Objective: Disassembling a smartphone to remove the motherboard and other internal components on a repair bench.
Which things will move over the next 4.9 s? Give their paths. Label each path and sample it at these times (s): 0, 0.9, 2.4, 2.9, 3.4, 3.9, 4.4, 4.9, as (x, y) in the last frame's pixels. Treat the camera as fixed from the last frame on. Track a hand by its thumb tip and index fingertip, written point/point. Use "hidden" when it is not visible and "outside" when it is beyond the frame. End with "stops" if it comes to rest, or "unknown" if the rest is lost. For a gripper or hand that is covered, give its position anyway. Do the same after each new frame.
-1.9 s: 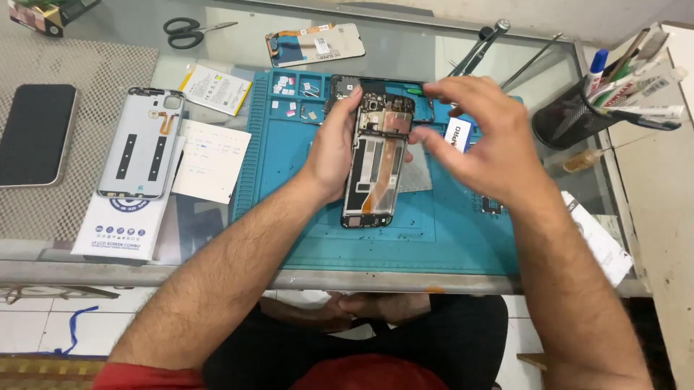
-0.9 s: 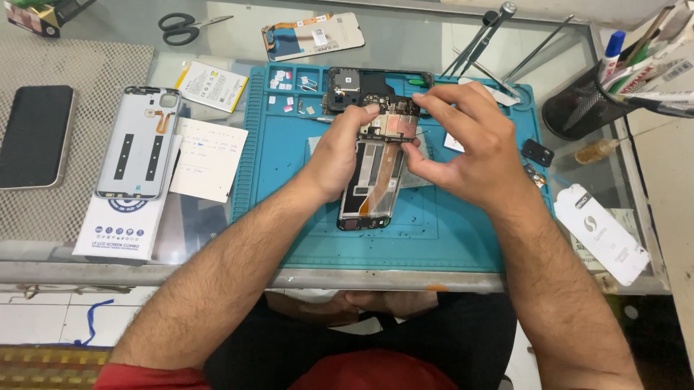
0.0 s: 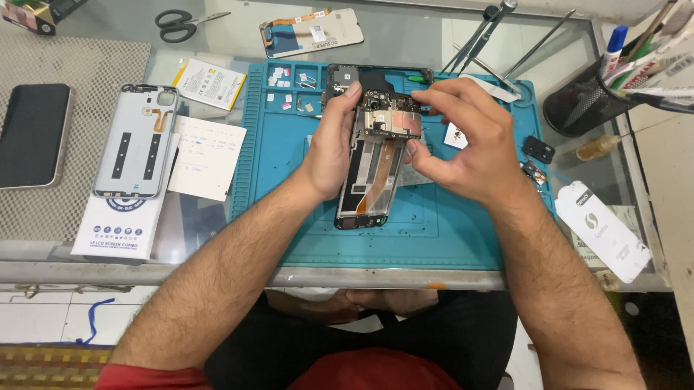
smartphone midframe with orange flex cable: (374, 164) (372, 164) (379, 169) (379, 175) stops
phone motherboard with copper shield: (390, 116) (402, 112) (423, 91) (434, 90) (437, 95) (437, 98) (437, 100) (431, 99)
left hand: (353, 87)/(391, 88) (378, 107)/(424, 113) (373, 92)/(425, 125) (384, 99)/(432, 131) (389, 106)/(435, 145) (393, 108)/(437, 140) (392, 111)/(436, 144) (390, 107)/(437, 134)
right hand: (410, 138)/(414, 97) (423, 129)/(419, 92) (460, 94)/(446, 90) (471, 88)/(457, 82) (471, 87)/(466, 121) (473, 87)/(468, 113) (473, 89)/(468, 115) (457, 104)/(449, 93)

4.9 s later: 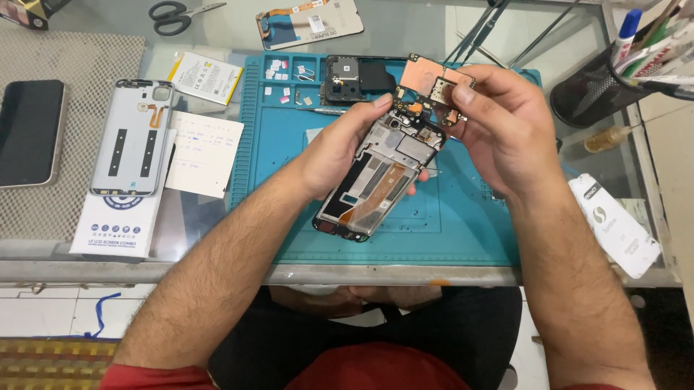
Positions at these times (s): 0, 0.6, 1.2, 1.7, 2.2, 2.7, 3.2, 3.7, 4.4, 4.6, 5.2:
smartphone midframe with orange flex cable: (380, 174) (379, 174) (379, 176) (363, 144) (342, 120) (352, 128) (356, 129) (381, 133) (380, 129) (381, 130) (349, 118)
phone motherboard with copper shield: (433, 90) (434, 89) (437, 83) (448, 77) (412, 126) (407, 129) (409, 132) (403, 131) (408, 133) (410, 133) (414, 134)
left hand: (389, 99)/(439, 127) (391, 95)/(432, 142) (395, 107)/(427, 165) (332, 58)/(416, 100) (294, 43)/(371, 53) (312, 51)/(385, 68) (317, 65)/(385, 75) (382, 86)/(387, 64) (404, 102)/(375, 61) (405, 102)/(373, 63) (328, 55)/(359, 71)
right hand: (459, 94)/(451, 83) (439, 106)/(441, 81) (447, 101)/(422, 70) (464, 82)/(460, 74) (425, 115)/(420, 123) (419, 120)/(421, 121) (414, 125)/(418, 125) (412, 129)/(410, 116) (399, 146)/(398, 138) (396, 145)/(396, 135) (539, 47)/(541, 31)

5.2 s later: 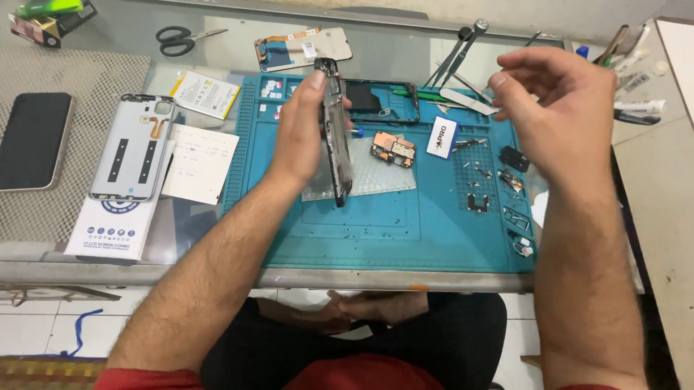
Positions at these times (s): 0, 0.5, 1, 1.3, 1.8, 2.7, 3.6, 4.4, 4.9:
smartphone midframe with orange flex cable: (334, 132) (333, 136) (329, 137) (331, 139) (332, 139) (275, 100) (248, 91) (344, 137) (360, 153)
phone motherboard with copper shield: (394, 149) (394, 149) (394, 149) (394, 149) (394, 149) (394, 151) (351, 92) (345, 89) (341, 87)
flat silver metal spatula: (468, 102) (468, 102) (462, 101) (452, 98) (457, 98) (467, 98) stops
left hand: (315, 78)/(343, 93) (310, 79)/(354, 98) (305, 83)/(349, 83) (307, 83)/(352, 102) (309, 83)/(358, 90) (223, 54)/(293, 52) (185, 53)/(258, 52) (313, 86)/(371, 95) (331, 98)/(390, 115)
right hand: (495, 76)/(496, 63) (500, 101)/(490, 95) (474, 114)/(461, 100) (472, 103)/(467, 107) (471, 104)/(474, 108) (400, 173)/(416, 166) (362, 108)/(392, 109) (410, 132)/(407, 129) (416, 123)/(415, 110)

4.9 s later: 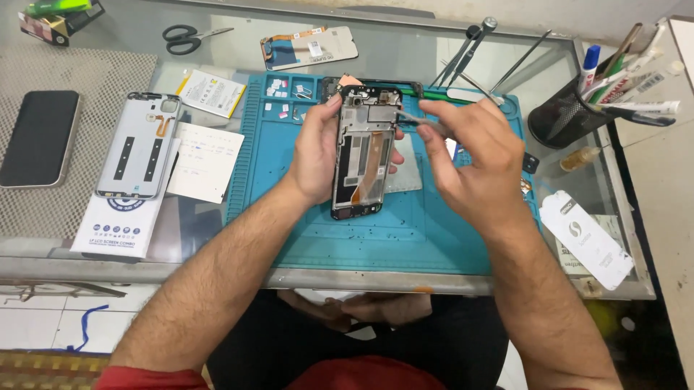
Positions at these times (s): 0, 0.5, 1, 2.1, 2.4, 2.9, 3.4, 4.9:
smartphone midframe with orange flex cable: (365, 153) (359, 154) (342, 161) (362, 162) (363, 163) (358, 154) (337, 136) (350, 180)
thin metal pry blade: (423, 122) (423, 115) (407, 156) (380, 142) (378, 142) (410, 127) (399, 139) (385, 143)
left hand: (336, 97)/(396, 114) (310, 83)/(402, 119) (287, 83)/(382, 120) (357, 96)/(399, 134) (358, 100)/(395, 137) (338, 77)/(395, 116) (287, 74)/(355, 86) (128, 149)/(130, 152)
right hand: (422, 122)/(422, 110) (437, 131)/(431, 115) (416, 165)/(410, 147) (389, 141)/(383, 136) (386, 142)/(382, 137) (409, 132)/(407, 120) (374, 149)/(370, 156) (385, 151)/(386, 139)

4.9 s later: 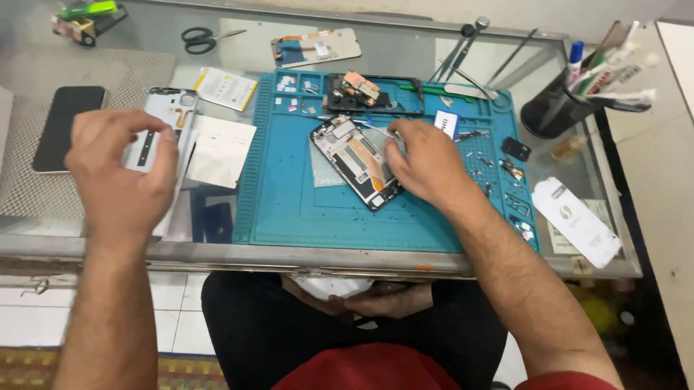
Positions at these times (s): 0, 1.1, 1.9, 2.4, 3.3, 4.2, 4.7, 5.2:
thin metal pry blade: (388, 134) (425, 154) hidden hidden hidden hidden hidden hidden
blue and white PRO card: (445, 126) (446, 133) (363, 116) (358, 113) (357, 116) (363, 118) (361, 117) (354, 118)
left hand: (161, 130)/(163, 133) (334, 108)/(335, 112) (349, 130)/(359, 130) (338, 115)/(349, 113) (345, 122)/(351, 121) (345, 124)/(352, 115) (342, 120)/(350, 111) (337, 114)/(345, 109)
right hand: (389, 140)/(389, 130) (457, 125)/(458, 115) (383, 116)/(378, 103) (382, 119)/(377, 124) (379, 124)/(373, 121) (374, 125)/(375, 119) (376, 127)/(377, 118) (368, 130)/(368, 118)

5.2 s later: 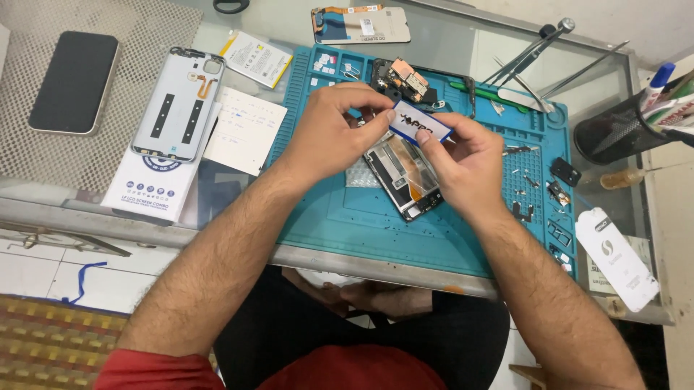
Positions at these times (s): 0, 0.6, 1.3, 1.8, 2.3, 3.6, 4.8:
blue and white PRO card: (420, 126) (420, 127) (417, 126) (420, 129) (419, 127) (409, 140) (414, 140)
left hand: (390, 113)/(401, 108) (390, 113)/(401, 111) (390, 110)/(399, 109) (392, 115)/(403, 111) (391, 112)/(401, 105) (398, 119)/(402, 120) (397, 125)/(408, 120)
right hand: (419, 133)/(421, 120) (427, 133)/(424, 118) (436, 128)/(429, 119) (421, 133)/(423, 126) (418, 133)/(421, 121) (421, 136)/(420, 126) (416, 142)/(415, 137)

